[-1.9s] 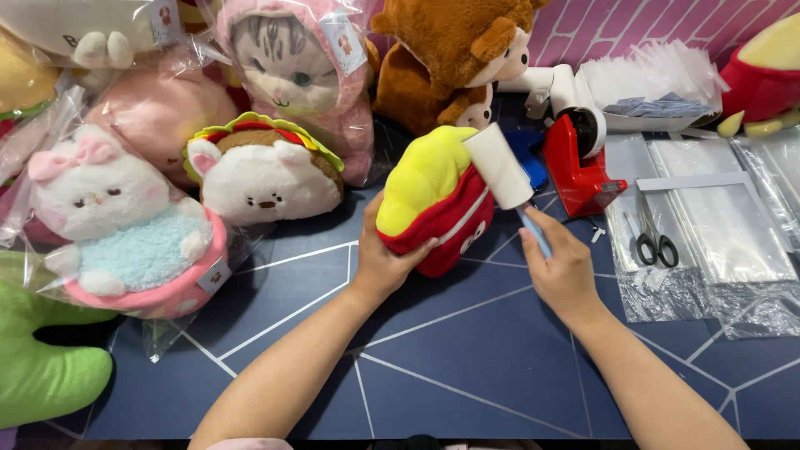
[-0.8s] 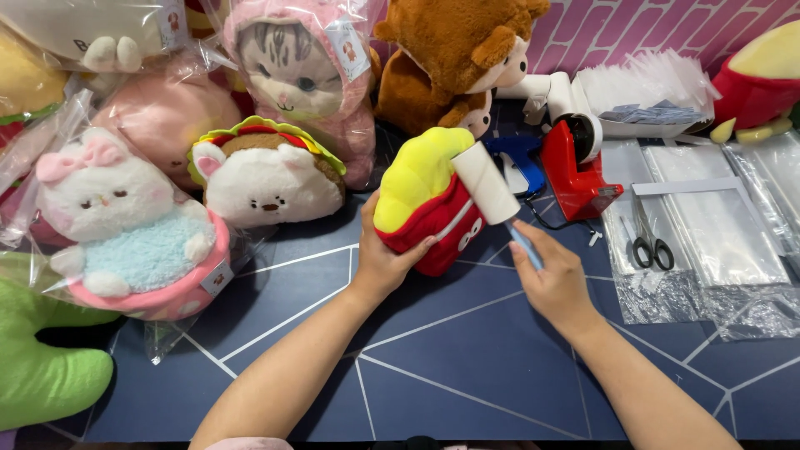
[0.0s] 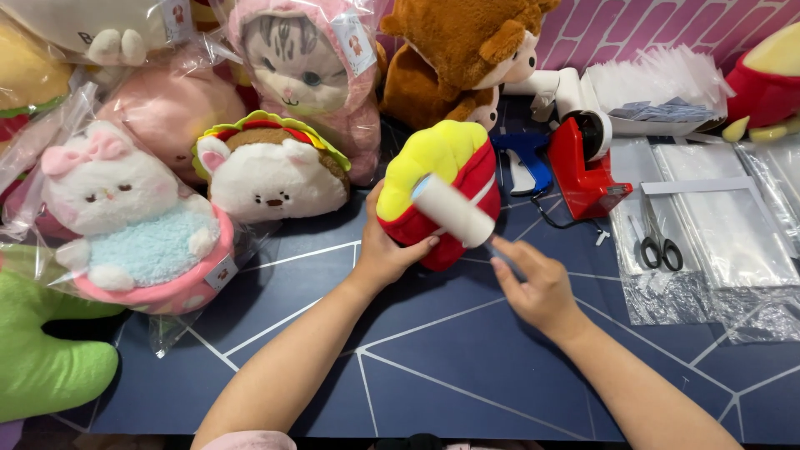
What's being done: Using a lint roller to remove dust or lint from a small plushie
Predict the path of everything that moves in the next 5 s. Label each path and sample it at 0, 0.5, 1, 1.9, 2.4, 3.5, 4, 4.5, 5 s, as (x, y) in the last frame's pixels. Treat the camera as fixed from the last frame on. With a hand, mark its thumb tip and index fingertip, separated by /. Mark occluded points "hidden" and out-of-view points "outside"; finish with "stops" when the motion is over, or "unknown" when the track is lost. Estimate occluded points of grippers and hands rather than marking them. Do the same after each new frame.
red and yellow french fries plushie: (441, 191) (449, 195) (461, 201) (462, 209) (432, 194) (424, 195) stops
lint roller with blue handle: (465, 220) (457, 230) (458, 234) (532, 174) (506, 184) (507, 190) stops
left hand: (432, 241)/(386, 178) (438, 253)/(396, 186) (449, 260)/(413, 196) (451, 270)/(419, 209) (387, 202)/(385, 174) (378, 189)/(383, 181) (378, 183)/(387, 185) stops
right hand: (492, 263)/(489, 245) (486, 269)/(484, 253) (488, 271)/(487, 257) (535, 229)/(543, 206) (521, 232)/(523, 210) (520, 235)/(521, 215) stops

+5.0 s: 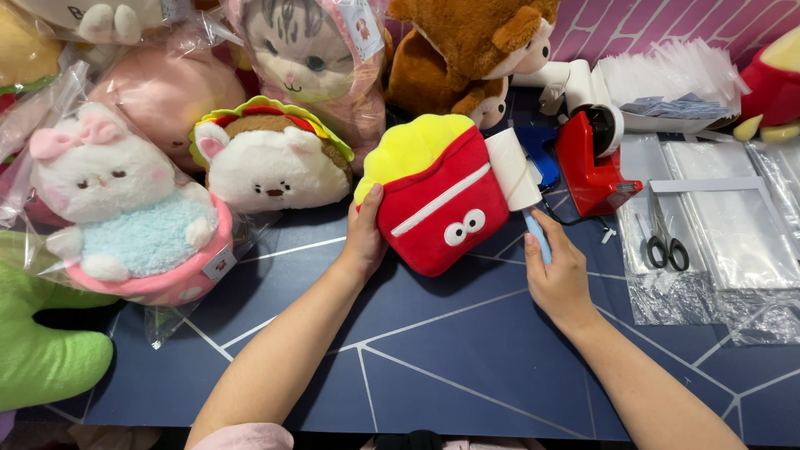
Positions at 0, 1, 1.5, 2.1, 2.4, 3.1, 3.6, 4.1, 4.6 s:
red and yellow french fries plushie: (434, 194) (441, 199) (445, 202) (459, 230) (460, 229) (455, 229) (456, 230) (442, 197) (443, 186)
lint roller with blue handle: (520, 185) (523, 183) (526, 181) (534, 173) (536, 173) (473, 216) (511, 183) (482, 205) (436, 258)
left hand: (382, 173)/(391, 182) (389, 178)/(400, 185) (397, 181)/(404, 185) (426, 207)/(428, 198) (426, 206)/(427, 199) (403, 196)/(419, 196) (405, 197)/(420, 193) (379, 181)/(396, 171) (390, 181)/(411, 187)
right hand: (530, 234)/(532, 212) (533, 232)/(534, 211) (537, 229)/(538, 207) (545, 222)/(548, 200) (547, 224)/(550, 202) (502, 264)/(494, 243) (535, 229)/(529, 208) (513, 251)/(506, 228) (479, 288)/(465, 266)

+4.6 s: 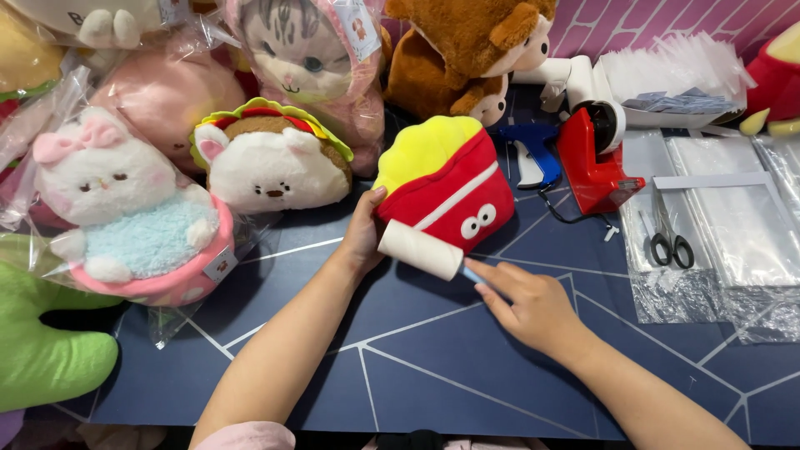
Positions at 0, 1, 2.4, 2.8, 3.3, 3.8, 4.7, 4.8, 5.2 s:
red and yellow french fries plushie: (444, 185) (443, 178) (444, 198) (450, 204) (445, 202) (445, 195) (441, 189) stops
lint roller with blue handle: (436, 256) (479, 217) (514, 194) (523, 186) (497, 200) (455, 242) (494, 206) (466, 232) (498, 199)
left hand: (390, 180)/(411, 186) (395, 179)/(403, 165) (401, 185)/(408, 170) (406, 189)/(412, 173) (403, 186)/(411, 173) (400, 185)/(404, 166) (400, 187)/(396, 165) stops
right hand: (480, 287)/(466, 264) (509, 248)/(524, 264) (531, 228)/(540, 258) (542, 218)/(555, 250) (521, 231)/(531, 259) (486, 262)/(504, 286) (513, 240)/(527, 264) (489, 257)/(506, 280) (519, 232)/(534, 257)

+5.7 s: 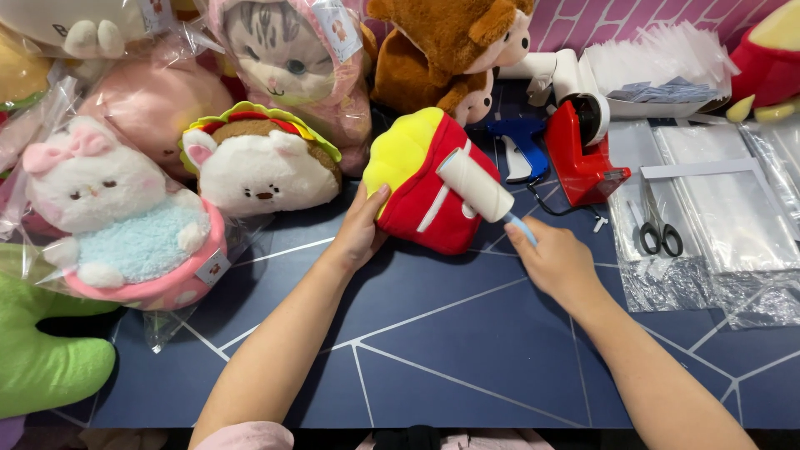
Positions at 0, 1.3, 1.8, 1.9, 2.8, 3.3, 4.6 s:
red and yellow french fries plushie: (430, 181) (435, 177) (438, 203) (435, 203) (443, 209) stops
lint roller with blue handle: (486, 196) (460, 232) (521, 177) (520, 178) (519, 182) (524, 174) (510, 174)
left hand: (389, 182)/(384, 161) (388, 184)/(386, 161) (392, 196)/(398, 172) (387, 196)/(396, 173) (385, 187)/(396, 183) (393, 191)/(401, 187) (408, 196)/(409, 184)
right hand: (510, 227)/(524, 249) (489, 248)/(507, 267) (534, 211)/(547, 244) (531, 213)/(544, 247) (535, 211)/(550, 248) (540, 207)/(552, 244) (537, 222)/(536, 208)

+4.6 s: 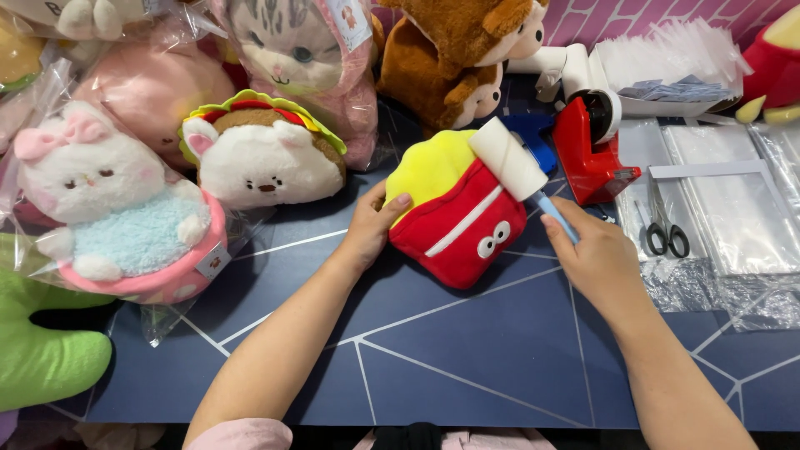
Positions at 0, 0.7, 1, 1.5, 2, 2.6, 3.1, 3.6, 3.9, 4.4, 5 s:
red and yellow french fries plushie: (454, 209) (452, 203) (450, 209) (450, 213) (449, 216) (445, 209) (448, 207) (447, 203) (438, 195) (438, 181) (437, 177)
lint roller with blue handle: (519, 171) (477, 217) (503, 186) (494, 188) (474, 205) (456, 236) (483, 208) (479, 210) (466, 223) (479, 208) (455, 230)
left hand: (414, 192)/(414, 179) (409, 191)/(411, 175) (412, 198)/(413, 178) (414, 200)/(417, 184) (390, 185)/(409, 182) (379, 179)/(396, 174) (391, 190)/(402, 162) (385, 185)/(388, 158) (373, 179)/(374, 164) (404, 191)/(385, 151) (372, 173)/(379, 149)
right hand: (545, 221)/(544, 207) (519, 249)/(513, 235) (528, 233)/(524, 221) (521, 234)/(518, 222) (506, 246)/(506, 235) (494, 263)/(511, 274) (513, 241)/(529, 262) (509, 240)/(524, 262) (496, 256)/(513, 273) (501, 243)/(513, 264) (487, 254)/(505, 271)

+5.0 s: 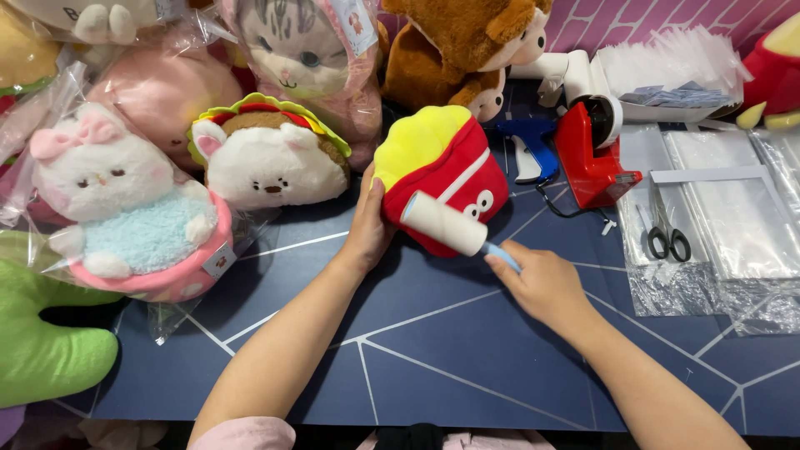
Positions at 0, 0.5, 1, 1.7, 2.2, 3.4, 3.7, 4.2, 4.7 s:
red and yellow french fries plushie: (440, 179) (439, 172) (446, 172) (456, 185) (451, 186) (437, 172) (431, 177) (428, 184) (426, 186)
lint roller with blue handle: (458, 231) (459, 231) (470, 221) (496, 201) (519, 178) (460, 230) (511, 187) (498, 199) (495, 201)
left hand: (376, 175)/(383, 151) (376, 177)/(383, 153) (385, 179)/(391, 153) (393, 193)/(401, 159) (387, 190)/(397, 160) (402, 184)/(385, 160) (420, 200)/(395, 162) (407, 188)/(399, 172) (393, 174)/(398, 178)
right hand: (489, 256)/(507, 273) (492, 253)/(512, 269) (499, 249)/(517, 266) (518, 238)/(536, 255) (539, 216)/(555, 241) (489, 256)/(509, 274) (521, 228)/(536, 256) (512, 239)/(532, 263) (507, 242)/(528, 264)

